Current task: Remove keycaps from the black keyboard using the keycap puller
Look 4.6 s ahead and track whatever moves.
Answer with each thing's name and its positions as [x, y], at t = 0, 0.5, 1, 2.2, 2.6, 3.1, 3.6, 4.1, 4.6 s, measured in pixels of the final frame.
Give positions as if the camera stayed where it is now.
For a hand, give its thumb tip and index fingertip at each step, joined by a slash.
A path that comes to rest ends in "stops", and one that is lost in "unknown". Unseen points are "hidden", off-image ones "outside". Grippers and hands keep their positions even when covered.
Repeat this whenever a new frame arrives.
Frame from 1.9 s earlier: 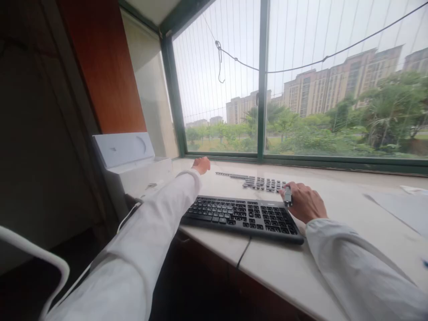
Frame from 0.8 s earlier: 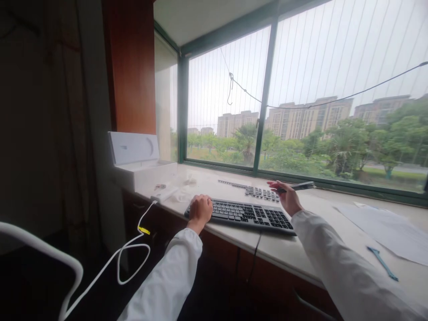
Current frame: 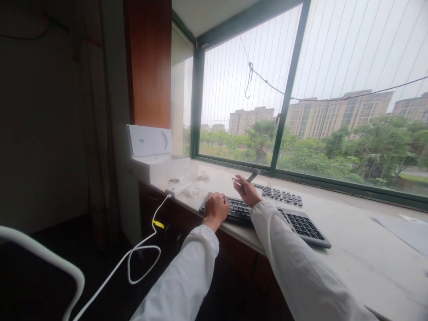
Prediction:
black keyboard: [253, 215] [251, 215] [269, 219] [267, 216] stops
dark pen-shaped keycap puller: [251, 178] [249, 178] [240, 181] [227, 185] stops
right hand: [237, 175]/[237, 176] [238, 171]/[240, 181] [231, 176]/[235, 186] [221, 184]/[226, 193] stops

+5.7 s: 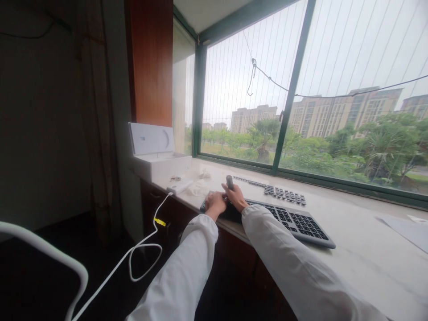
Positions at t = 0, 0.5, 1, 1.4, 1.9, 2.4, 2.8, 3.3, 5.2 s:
dark pen-shaped keycap puller: [230, 183] [232, 182] [235, 180] [232, 181] [244, 179] [243, 178] [243, 178] [231, 180] [237, 178]
right hand: [223, 183]/[228, 191] [223, 183]/[228, 190] [226, 181]/[230, 189] [225, 182]/[230, 190] [232, 179]/[239, 187] [233, 177]/[238, 184] [232, 178]/[237, 185] [224, 183]/[228, 190] [229, 181]/[231, 188]

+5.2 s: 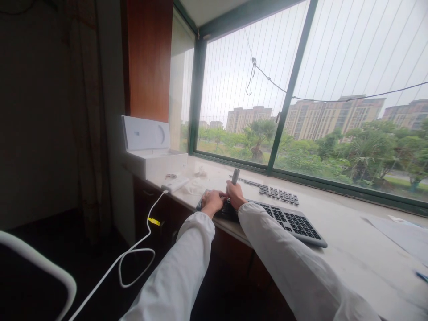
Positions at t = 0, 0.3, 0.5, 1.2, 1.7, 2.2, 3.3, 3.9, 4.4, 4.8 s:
black keyboard: [265, 214] [260, 214] [262, 213] [248, 212] [251, 213] [251, 214] [262, 217] stops
dark pen-shaped keycap puller: [235, 177] [229, 179] [226, 178] [279, 161] [295, 206] [289, 208] [294, 201] [292, 204] [291, 199] [293, 203]
dark keycap: hidden hidden hidden hidden hidden hidden [276, 210] [272, 211] [273, 207] [245, 183]
left hand: [227, 197]/[225, 197] [226, 197]/[224, 197] [224, 198]/[222, 198] [228, 198]/[227, 200] [227, 196]/[226, 199] [222, 192]/[224, 193] [283, 216]/[277, 204] [278, 218]/[273, 200] [276, 208]/[276, 203] [248, 185]/[248, 182]
right hand: [226, 180]/[228, 187] [225, 182]/[225, 188] [222, 182]/[221, 188] [265, 160]/[270, 168] [287, 213]/[290, 213] [282, 216]/[291, 219] [287, 213]/[290, 218] [286, 214]/[278, 218] [285, 207]/[283, 216] [297, 206]/[297, 212]

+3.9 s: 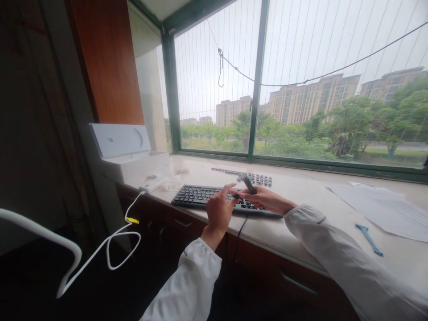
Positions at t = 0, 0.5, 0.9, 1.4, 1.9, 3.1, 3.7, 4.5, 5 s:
black keyboard: [214, 197] [214, 197] [214, 197] [214, 197] [214, 197] [214, 197] [214, 197] [226, 197] [230, 197]
dark pen-shaped keycap puller: [248, 185] [249, 180] [259, 184] [266, 186] [264, 187] [263, 188] [268, 185] [269, 187] [278, 187]
dark keycap: [235, 194] [237, 190] [218, 173] [220, 170] hidden hidden [213, 169] stops
left hand: [239, 199]/[235, 184] [237, 191]/[238, 186] [220, 175]/[220, 172] [221, 172]/[221, 171] [222, 172]/[222, 170] [223, 170]/[223, 168] [211, 169]/[211, 168] [181, 185]/[183, 189] [188, 185]/[191, 185]
right hand: [241, 194]/[239, 200] [243, 188]/[246, 197] [262, 186]/[263, 192] [274, 188]/[271, 189] [271, 186]/[270, 190] [271, 187]/[271, 191] [276, 189]/[274, 188] [269, 191]/[277, 194] [280, 191]/[285, 192]

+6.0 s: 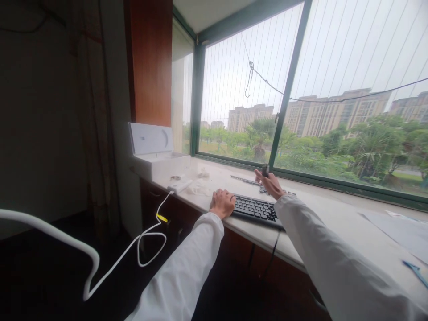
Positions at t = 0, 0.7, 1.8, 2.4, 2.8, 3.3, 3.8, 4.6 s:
black keyboard: [257, 210] [273, 214] stops
dark pen-shaped keycap puller: [265, 172] [249, 177] [246, 179] [242, 178] [244, 178] [247, 179] [245, 178] [241, 177]
right hand: [256, 170]/[257, 181] [239, 174]/[245, 183] [238, 178]/[242, 184] [234, 176]/[238, 183] unknown

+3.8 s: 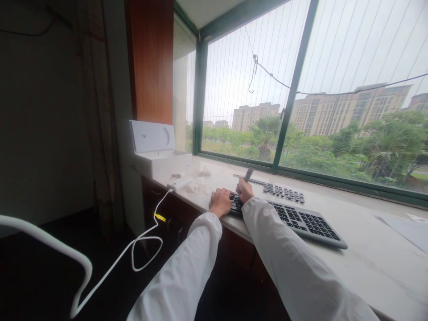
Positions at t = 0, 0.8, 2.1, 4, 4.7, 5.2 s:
dark pen-shaped keycap puller: [247, 177] [244, 175] [248, 175] [236, 178] [235, 175] [232, 182]
left hand: [228, 198]/[234, 196] [229, 199]/[234, 196] [228, 199]/[235, 196] [232, 195]/[232, 194] [227, 188]/[227, 190] [225, 188]/[227, 186]
right hand: [240, 174]/[243, 182] [237, 171]/[239, 180] [240, 174]/[243, 182] [227, 181]/[233, 188] [231, 179]/[234, 186] [228, 189]/[238, 193]

